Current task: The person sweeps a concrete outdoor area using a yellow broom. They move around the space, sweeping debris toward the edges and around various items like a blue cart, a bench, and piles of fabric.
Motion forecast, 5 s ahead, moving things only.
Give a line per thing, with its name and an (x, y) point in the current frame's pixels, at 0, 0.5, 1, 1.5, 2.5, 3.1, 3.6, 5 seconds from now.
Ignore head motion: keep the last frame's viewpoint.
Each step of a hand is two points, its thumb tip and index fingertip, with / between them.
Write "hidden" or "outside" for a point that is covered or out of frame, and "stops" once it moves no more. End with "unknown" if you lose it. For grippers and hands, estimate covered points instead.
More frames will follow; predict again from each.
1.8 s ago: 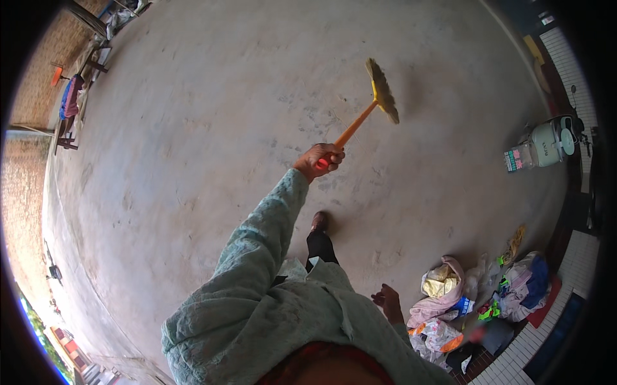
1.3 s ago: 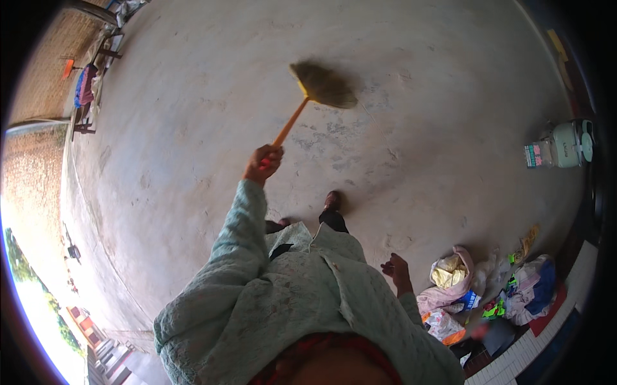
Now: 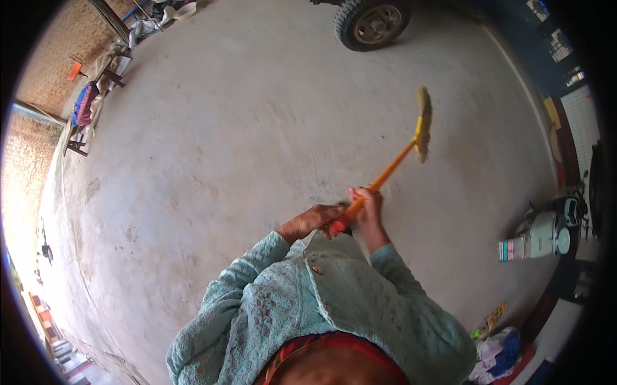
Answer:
yellow broom with orange handle: (397, 162) (398, 139) (276, 132) (191, 128) (288, 75) (237, 73) (255, 45) (212, 39)
left hand: (341, 211)/(346, 212) (246, 260)/(245, 260) (242, 245)/(246, 244) (215, 235)/(218, 235) (228, 225)/(230, 227) (222, 211)/(225, 214) (238, 225)/(240, 229) (194, 149)/(198, 154)
right hand: (359, 189)/(363, 190) (396, 154)/(399, 155) (285, 141)/(290, 145) (219, 111)/(218, 119) (283, 84)/(285, 83) (262, 64)/(261, 69) (261, 50)/(263, 51) (219, 41)/(220, 41)

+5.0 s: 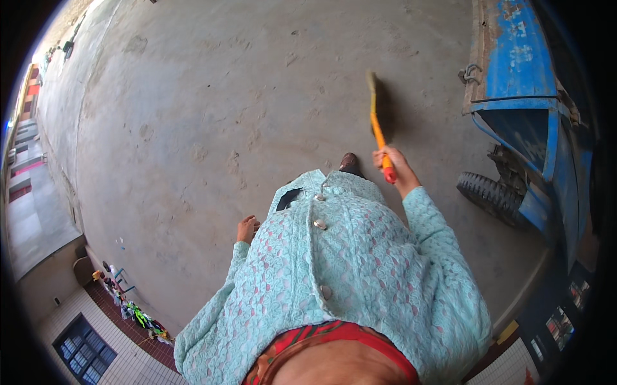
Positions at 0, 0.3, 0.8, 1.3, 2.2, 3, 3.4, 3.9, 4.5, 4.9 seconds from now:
yellow broom with orange handle: (378, 133) (340, 109) (413, 107) (374, 87) (397, 6) outside outside outside outside outside
left hand: (254, 218)/(255, 216) (258, 203)/(259, 198) (261, 201)/(261, 198) (256, 208)/(256, 206) (241, 95)/(243, 95) (265, 62)/(265, 61) (274, 16)/(274, 21) (272, 20)/(272, 21) outside outside
right hand: (380, 152)/(381, 154) (371, 139)/(369, 140) (419, 142)/(419, 139) (377, 105)/(378, 107) (410, 32)/(408, 32) outside outside outside outside outside

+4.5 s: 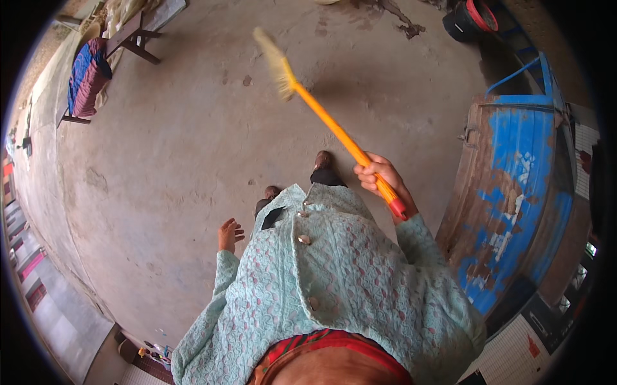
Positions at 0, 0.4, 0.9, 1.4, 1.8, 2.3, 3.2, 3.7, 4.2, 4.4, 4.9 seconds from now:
yellow broom with orange handle: (319, 110) (411, 94) (303, 94) (212, 62) outside (204, 26) (155, 86) (94, 97) (105, 21) (128, 45) (133, 83)
left hand: (234, 223)/(234, 219) (236, 222)/(235, 219) (243, 231)/(242, 226) (232, 201)/(234, 198) (211, 192)/(212, 190) (218, 164)/(220, 164) (239, 179)/(242, 180) (228, 185)/(231, 184) (220, 172)/(222, 171) (224, 170)/(226, 170) (218, 179)/(222, 179)
right hand: (368, 171)/(357, 156) (415, 125)/(414, 124) (328, 132)/(329, 127) (268, 77)/(261, 70) (263, 4)/(264, 3) (248, 14)/(241, 17) (169, 68)/(171, 70) (136, 44)/(129, 51) (149, 4)/(141, 2) (182, 7)/(172, 9) (177, 36)/(168, 40)

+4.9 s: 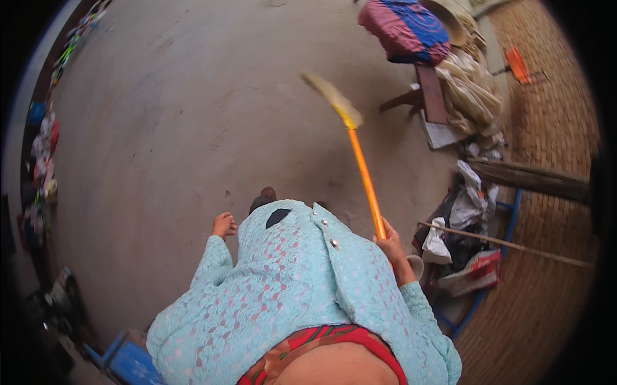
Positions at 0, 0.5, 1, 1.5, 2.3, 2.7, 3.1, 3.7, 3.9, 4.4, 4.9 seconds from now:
yellow broom with orange handle: (359, 154) (292, 158) (306, 102) (338, 82) (255, 117) (254, 78) (202, 96) (175, 185) (179, 146) (163, 92) (139, 151)
left hand: (231, 218)/(231, 213) (235, 256)/(234, 252) (230, 233)/(231, 230) (246, 224)/(246, 222) (263, 228)/(263, 226) (267, 235)/(267, 234) (276, 241)/(277, 239) (246, 249)/(248, 248) (240, 249)/(243, 247) (246, 237)/(250, 237) (242, 236)/(245, 238)
right hand: (375, 241)/(381, 216) (316, 173)/(313, 173) (340, 132)/(338, 131) (344, 82)/(343, 82) (306, 88)/(302, 91) (285, 62)/(286, 62) (239, 89)/(237, 88) (195, 147)/(194, 160) (201, 107)/(201, 111) (187, 85)/(190, 85) (163, 124)/(166, 124)

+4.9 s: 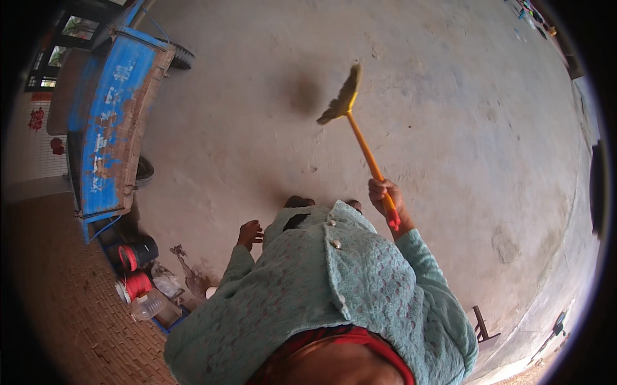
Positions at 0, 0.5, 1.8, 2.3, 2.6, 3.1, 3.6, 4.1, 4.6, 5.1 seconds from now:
yellow broom with orange handle: (359, 136) (368, 124) (401, 68) (447, 72) (417, 42) (350, 0) outside (412, 25) (433, 2) outside
left hand: (258, 225)/(258, 221) (269, 219)/(271, 218) (272, 161)/(273, 159) (286, 121)/(285, 123) (283, 129)/(280, 130) (293, 150)/(293, 149) (271, 89)/(271, 94) (296, 59)/(295, 62) (299, 58)/(298, 61) (291, 62)/(290, 65)
right hand: (381, 182)/(380, 182) (402, 150)/(398, 149) (431, 92)/(428, 90) (463, 110)/(456, 102) (445, 80)/(438, 74) (383, 19)/(380, 19) outside (444, 42)/(436, 39) (440, 21)/(440, 22) (404, 6)/(404, 7)

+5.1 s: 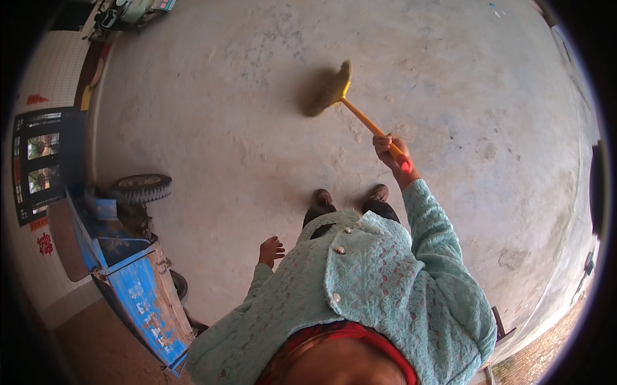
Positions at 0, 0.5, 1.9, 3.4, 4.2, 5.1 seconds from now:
yellow broom with orange handle: (358, 114) (453, 151) (334, 44) (419, 42) (493, 47) (465, 29)
left hand: (278, 242)/(277, 236) (291, 228)/(290, 225) (277, 189)/(279, 190) (301, 137)/(300, 139) (314, 121)/(315, 123) (349, 53)/(346, 57)
right hand: (386, 137)/(386, 138) (471, 182)/(467, 180) (364, 56)/(361, 57) (443, 63)/(440, 63) (500, 82)/(497, 76) (497, 52)/(493, 51)

